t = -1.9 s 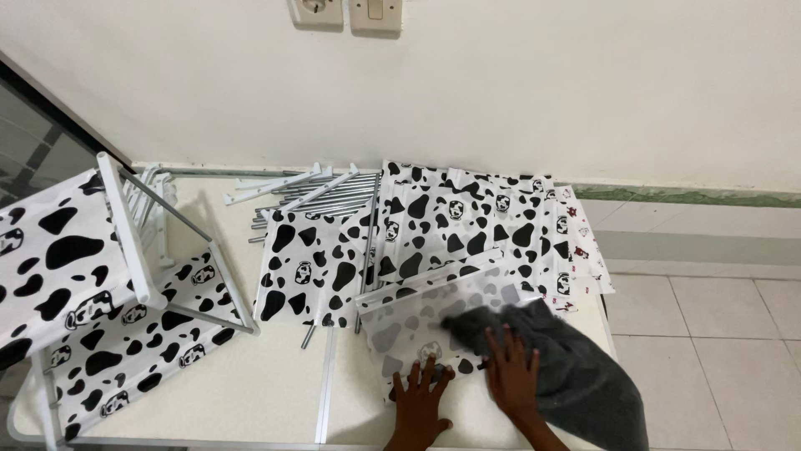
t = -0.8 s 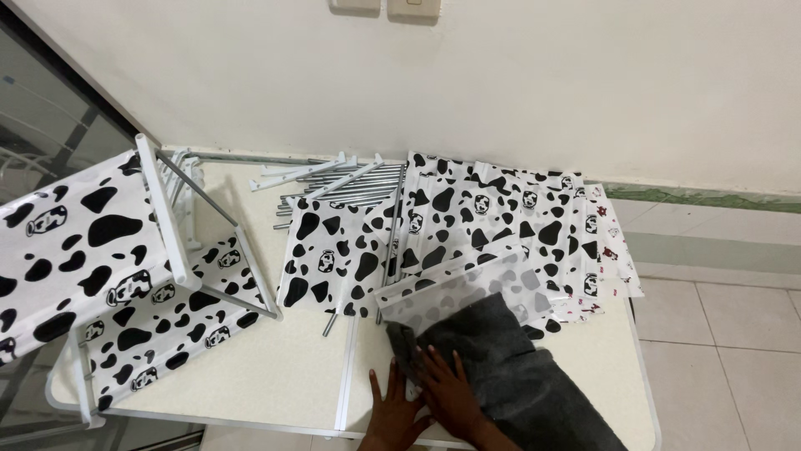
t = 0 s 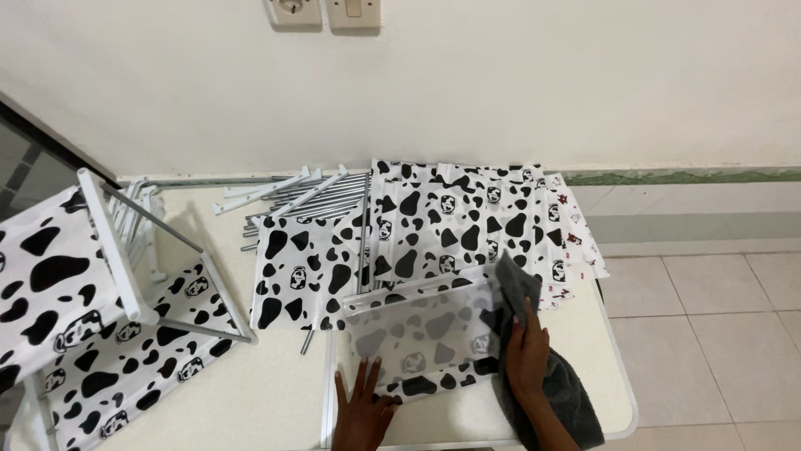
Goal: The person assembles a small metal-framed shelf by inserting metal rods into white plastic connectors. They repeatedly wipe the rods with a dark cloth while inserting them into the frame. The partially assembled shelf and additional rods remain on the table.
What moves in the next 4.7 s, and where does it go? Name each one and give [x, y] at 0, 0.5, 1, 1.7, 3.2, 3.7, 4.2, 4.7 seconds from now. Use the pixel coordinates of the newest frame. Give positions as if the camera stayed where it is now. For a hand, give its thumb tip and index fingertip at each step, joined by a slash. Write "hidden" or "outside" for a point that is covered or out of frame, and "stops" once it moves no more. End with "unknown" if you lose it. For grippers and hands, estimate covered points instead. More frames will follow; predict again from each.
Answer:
dark gray cloth: [543, 370] [535, 357] [535, 363] [542, 362] [552, 360] [544, 352] [543, 343] [546, 344]
cow-print fabric panel: [425, 336] [427, 353] [433, 353] [434, 357] [444, 359] [445, 365] [401, 252] [441, 302]
left hand: [393, 413]/[388, 405] [462, 404]/[467, 383] [452, 399]/[463, 397] [446, 405]/[463, 399] [441, 367]/[446, 369] [472, 323]/[468, 318] [350, 263]/[353, 265] [425, 355]/[433, 375]
right hand: [518, 324]/[526, 301] [476, 325]/[475, 297] [477, 335]/[482, 312] [491, 329]/[501, 309] [531, 338]/[535, 325] [560, 337]/[542, 338] [565, 331]/[542, 334] [556, 314]/[554, 309]

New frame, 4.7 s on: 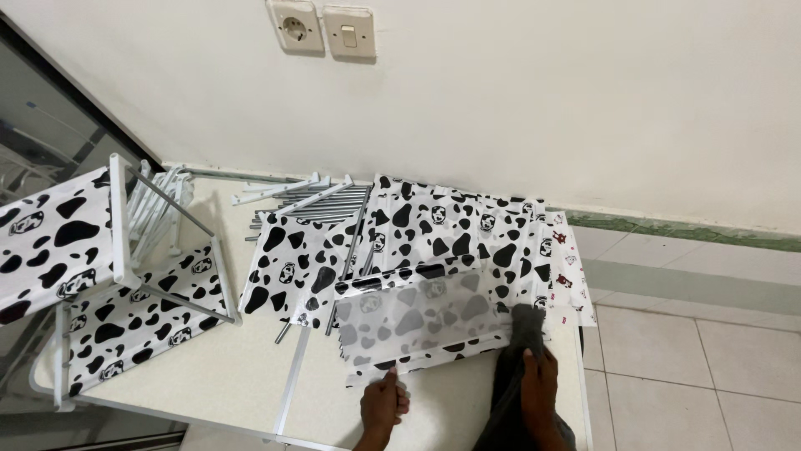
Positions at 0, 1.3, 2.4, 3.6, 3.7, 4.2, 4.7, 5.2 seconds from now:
dark gray cloth: [517, 382] [515, 378] [460, 365] [495, 372] [497, 369] [465, 350] [472, 352] [478, 354]
cow-print fabric panel: [421, 321] [416, 324] [422, 329] [416, 337] [419, 336] [399, 344] stops
left hand: [394, 370]/[399, 391] [406, 395]/[403, 373] [385, 375]/[383, 341] [384, 378]/[388, 329] [384, 379]/[388, 329] [387, 388]/[389, 319] stops
right hand: [531, 353]/[533, 348] [460, 383]/[448, 347] [415, 363]/[402, 333] [461, 345]/[458, 312] [466, 338]/[468, 304] [413, 326]/[399, 299] [443, 319]/[442, 290] [432, 314]/[433, 285]

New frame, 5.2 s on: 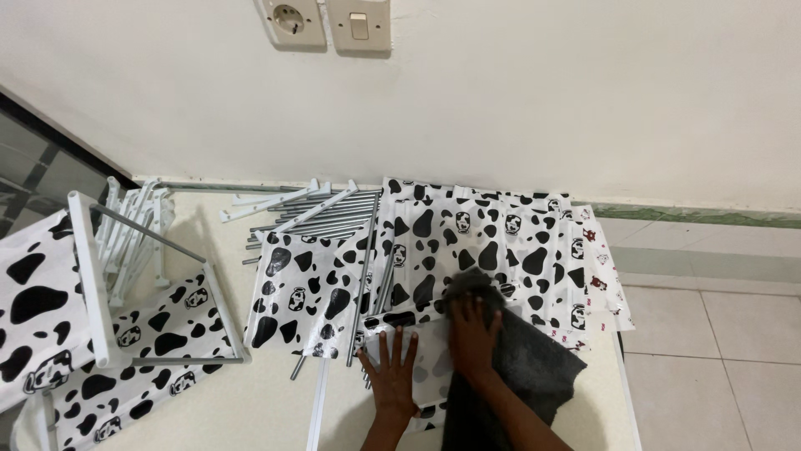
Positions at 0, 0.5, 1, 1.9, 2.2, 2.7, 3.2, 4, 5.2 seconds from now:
dark gray cloth: [511, 370] [455, 354] [481, 375] [629, 418] [649, 426] [529, 403] [546, 390] [517, 367] [510, 404]
cow-print fabric panel: [429, 366] [438, 359] [450, 356] [490, 289] [421, 297] [435, 335] [431, 334] [423, 350] [436, 336]
left hand: [416, 416]/[410, 336] [420, 418]/[402, 357] [420, 403]/[410, 335] [424, 303]/[428, 289] [423, 381]/[433, 354] [451, 434]/[442, 400] [450, 436]/[442, 396] [446, 443]/[443, 398] [400, 426]/[364, 377]
right hand: [456, 329]/[455, 297] [384, 353]/[371, 332] [490, 327]/[485, 312] [662, 379]/[635, 357] [679, 364]/[659, 339] [444, 402]/[424, 377] [466, 394]/[445, 369] [438, 326]/[438, 296] [431, 414]/[416, 384]

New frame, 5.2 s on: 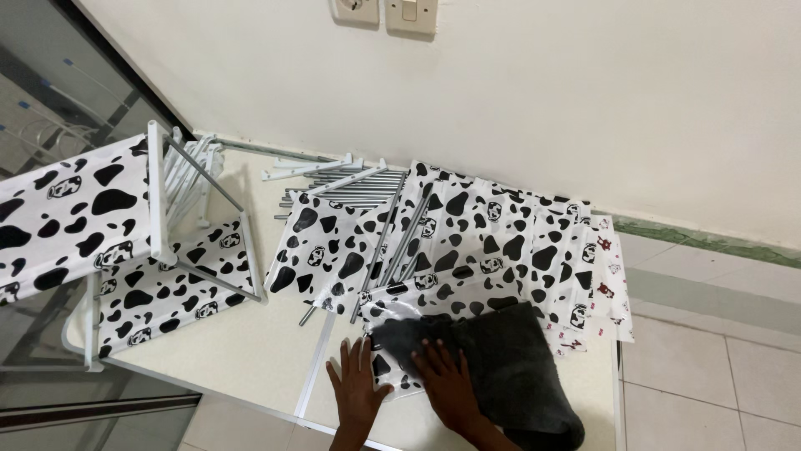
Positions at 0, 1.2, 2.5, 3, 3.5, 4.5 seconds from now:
dark gray cloth: [494, 370] [551, 354] [487, 316] [487, 316] [487, 316] [545, 367]
cow-print fabric panel: [441, 319] [437, 323] [368, 327] stops
metal rod: [379, 246] [379, 246] [374, 226] [465, 259] [448, 268] [516, 309]
white plastic connector bar: [347, 179] [347, 179] [347, 179] [357, 190] [392, 166] [502, 298]
left hand: [393, 390]/[367, 339] [380, 345]/[372, 349] [308, 270]/[306, 256] [340, 207]/[338, 193] [371, 189]/[366, 182] [475, 320]/[488, 319]
right hand: [423, 384]/[413, 354] [530, 320]/[530, 315] [378, 256]/[387, 260] [446, 277]/[442, 277] [445, 284]/[445, 302] [504, 357]/[496, 326]

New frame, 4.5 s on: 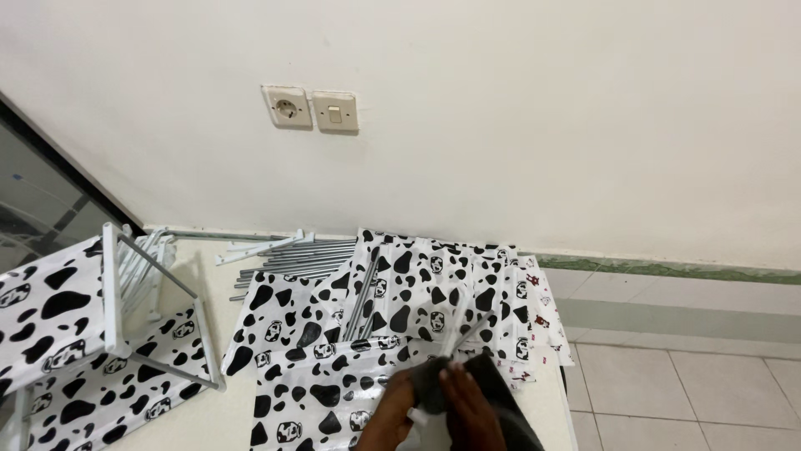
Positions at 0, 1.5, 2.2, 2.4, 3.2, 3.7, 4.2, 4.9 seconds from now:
dark gray cloth: [482, 398] [500, 410] [469, 409] [484, 424] [485, 429] [482, 435] [481, 421] [485, 413]
metal rod: [453, 351] [449, 377] [452, 375] [453, 375] [446, 399] [456, 388] [446, 412] [458, 432]
white plastic connector bar: [448, 345] [421, 389] [430, 390] [449, 357] [448, 356] [444, 352] [443, 361] [432, 356]
left hand: [428, 371]/[441, 368] [412, 403]/[418, 396] [408, 376]/[432, 388] [402, 366]/[420, 384] [411, 364]/[426, 374] [362, 359]/[424, 368] [421, 381]/[422, 371] [402, 391]/[403, 372]
right hand: [457, 401]/[444, 372] [502, 364]/[509, 329] [468, 386]/[455, 347] [437, 422]/[409, 397] [467, 403]/[448, 361] [434, 429]/[408, 403] [463, 373]/[449, 336] [502, 346]/[501, 314]

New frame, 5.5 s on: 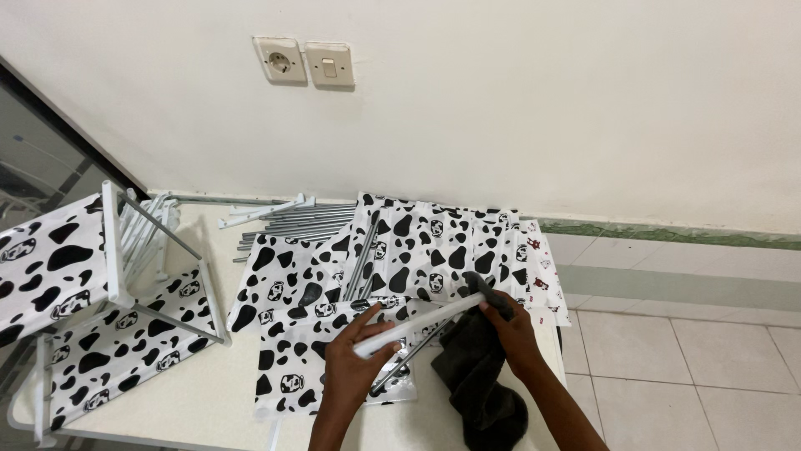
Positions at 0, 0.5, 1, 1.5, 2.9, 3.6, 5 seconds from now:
dark gray cloth: [479, 370] [475, 378] [468, 383] [457, 389] [447, 364] stops
metal rod: [423, 346] [423, 346] [423, 346] [423, 346] [368, 309] [30, 295] [290, 241]
white plastic connector bar: [419, 323] [435, 319] [433, 324] [421, 334] [272, 322] [308, 363] [357, 364]
left hand: [396, 347]/[380, 304] [410, 342]/[404, 327] [410, 355]/[415, 334] [405, 342]/[407, 329] [240, 352]/[226, 345] [300, 315]/[289, 294] [349, 347]/[342, 359]
right hand: [483, 304]/[482, 293] [467, 322]/[462, 305] [434, 370]/[420, 322] [440, 367]/[423, 325] [388, 345]/[369, 334] [329, 307]/[312, 291] [347, 321]/[333, 314]

